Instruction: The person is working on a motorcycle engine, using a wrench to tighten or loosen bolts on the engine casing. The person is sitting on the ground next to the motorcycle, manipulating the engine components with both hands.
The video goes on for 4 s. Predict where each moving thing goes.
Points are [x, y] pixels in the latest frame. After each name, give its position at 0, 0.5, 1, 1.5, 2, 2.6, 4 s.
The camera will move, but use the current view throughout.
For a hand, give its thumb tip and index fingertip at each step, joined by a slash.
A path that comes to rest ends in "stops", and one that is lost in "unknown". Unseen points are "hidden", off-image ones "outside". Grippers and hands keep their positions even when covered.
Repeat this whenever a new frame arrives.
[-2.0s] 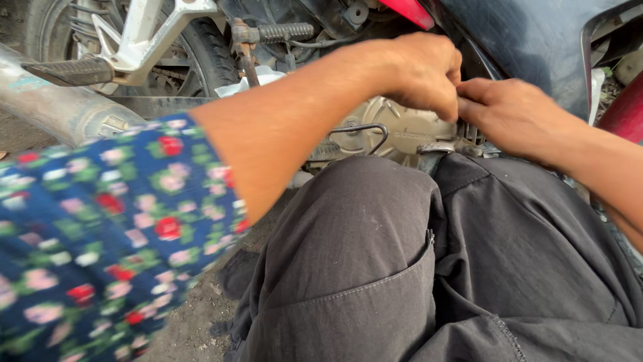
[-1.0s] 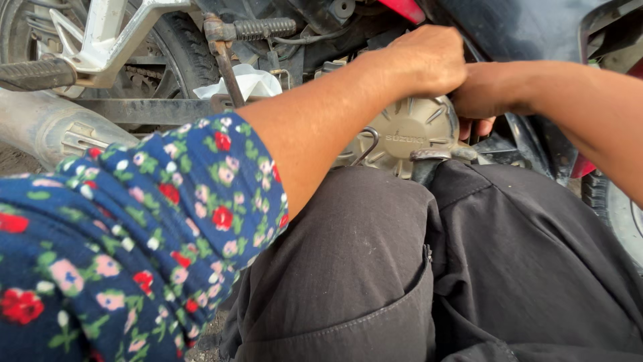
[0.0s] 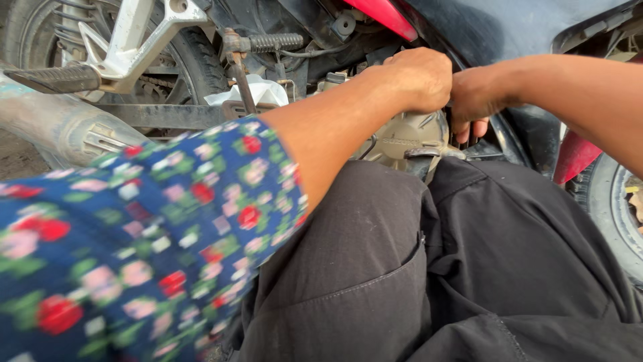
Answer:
small grey rag: hidden [449, 110] hidden hidden hidden [432, 89] [441, 108]
left hand: [429, 94]/[425, 91] [423, 94]/[419, 90] [445, 101]/[443, 95] [451, 139]/[449, 135] [454, 146]/[450, 137] [412, 87]/[410, 80] [421, 102]/[415, 99]
right hand: [458, 136]/[447, 133] [458, 136]/[433, 113] [465, 146]/[450, 125] [478, 161]/[481, 157] [481, 157]/[483, 156] [424, 103]/[429, 100] [420, 127]/[434, 95]

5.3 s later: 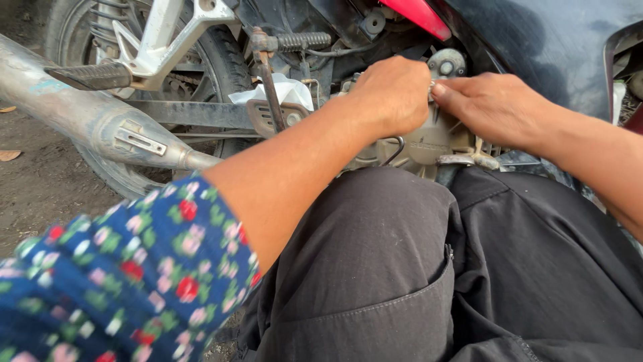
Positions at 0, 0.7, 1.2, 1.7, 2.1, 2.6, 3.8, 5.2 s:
small grey rag: [433, 90] [435, 89] [428, 74] [421, 59] [411, 73] hidden hidden hidden
left hand: [413, 103]/[413, 96] [408, 83]/[414, 81] [406, 63]/[404, 58] [404, 57]/[414, 51] [407, 64]/[402, 65] [408, 62]/[401, 61] [398, 74]/[393, 67] [412, 68]/[407, 71]
right hand: [434, 86]/[431, 80] [457, 95]/[453, 79] [433, 71]/[433, 71] [432, 66]/[426, 60] [407, 74]/[425, 80] [425, 71]/[439, 80] [414, 69]/[429, 83] [432, 75]/[441, 88]

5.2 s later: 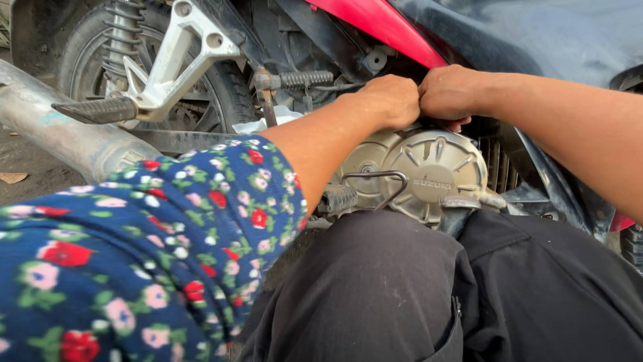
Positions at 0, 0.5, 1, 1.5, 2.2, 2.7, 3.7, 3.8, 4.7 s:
left hand: [411, 104]/[406, 106] [410, 103]/[406, 101] [416, 113]/[412, 111] [436, 123]/[436, 114] [471, 111]/[449, 124] [483, 110]/[454, 128] [470, 112]/[443, 119] [468, 106]/[443, 115] [454, 95]/[429, 104]
right hand: [430, 110]/[439, 122] [430, 97]/[430, 111] [430, 107]/[433, 110] [461, 114]/[459, 111] [467, 110]/[463, 109] [481, 121]/[481, 124] [469, 120]/[475, 117] [464, 118]/[471, 118] [452, 109]/[460, 102]

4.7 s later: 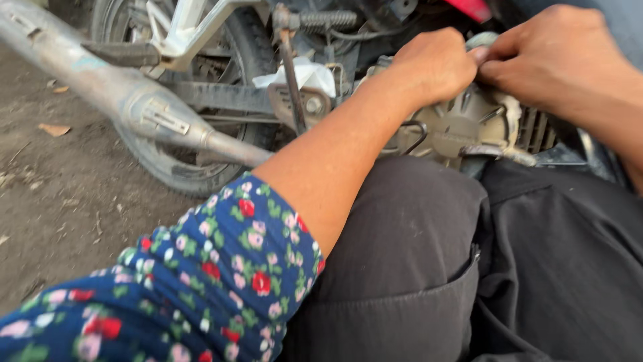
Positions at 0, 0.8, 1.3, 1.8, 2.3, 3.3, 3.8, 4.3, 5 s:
small grey rag: hidden hidden hidden hidden [465, 51] [460, 64] [459, 66] stops
left hand: [488, 50]/[457, 63] [491, 42]/[460, 65] [498, 38]/[464, 57] [477, 45]/[461, 55] [473, 40]/[443, 54] [461, 66]/[438, 71] [454, 79]/[437, 80] [462, 78]/[438, 78] [465, 77]/[440, 83]
right hand: [484, 68]/[494, 59] [483, 66]/[491, 56] [475, 61]/[485, 69] [466, 68]/[473, 70] [463, 70]/[470, 70] [466, 67]/[467, 65] [466, 72]/[473, 74] stops

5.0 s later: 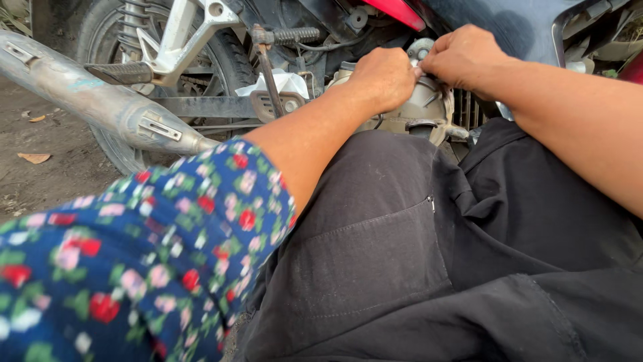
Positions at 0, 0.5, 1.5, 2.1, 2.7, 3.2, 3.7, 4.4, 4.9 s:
small grey rag: [416, 65] [424, 64] [431, 61] [433, 64] [435, 67] [430, 66] hidden hidden hidden
left hand: [420, 71]/[400, 78] [429, 70]/[404, 76] [435, 71]/[417, 73] [443, 73]/[427, 82] [426, 81]/[412, 84] [423, 72]/[414, 77] [440, 71]/[422, 67] [459, 122]/[462, 117] [468, 120]/[462, 116]
right hand: [424, 65]/[429, 69] [426, 67]/[433, 68] [434, 68]/[439, 72] [446, 71]/[450, 74] [442, 74]/[446, 78] [438, 68]/[439, 74] [444, 75]/[443, 80] [474, 121]/[471, 117] [480, 126]/[476, 121]

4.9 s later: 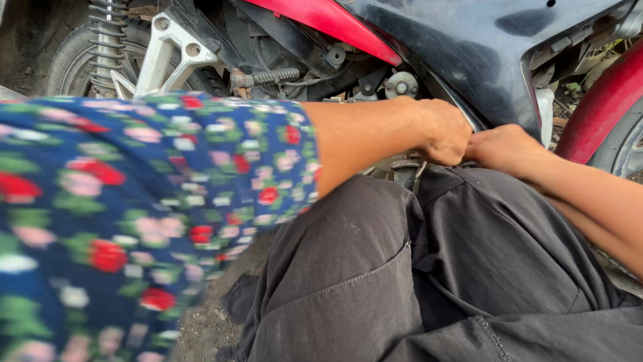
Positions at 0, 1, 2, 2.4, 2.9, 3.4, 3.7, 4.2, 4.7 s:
left hand: [448, 156]/[442, 151] [449, 156]/[448, 151] [374, 123]/[380, 119] [382, 125]/[394, 113] [377, 98]/[385, 88] [386, 122]/[398, 96] [385, 116]/[383, 108] [401, 116]/[397, 108] [414, 118]/[408, 109]
right hand: [461, 158]/[457, 153] [465, 159]/[462, 154] [426, 114]/[425, 111] [412, 126]/[409, 110] [413, 98]/[411, 94] [423, 116]/[414, 108] [411, 112]/[405, 105] [419, 115]/[414, 111] [425, 123]/[420, 119]

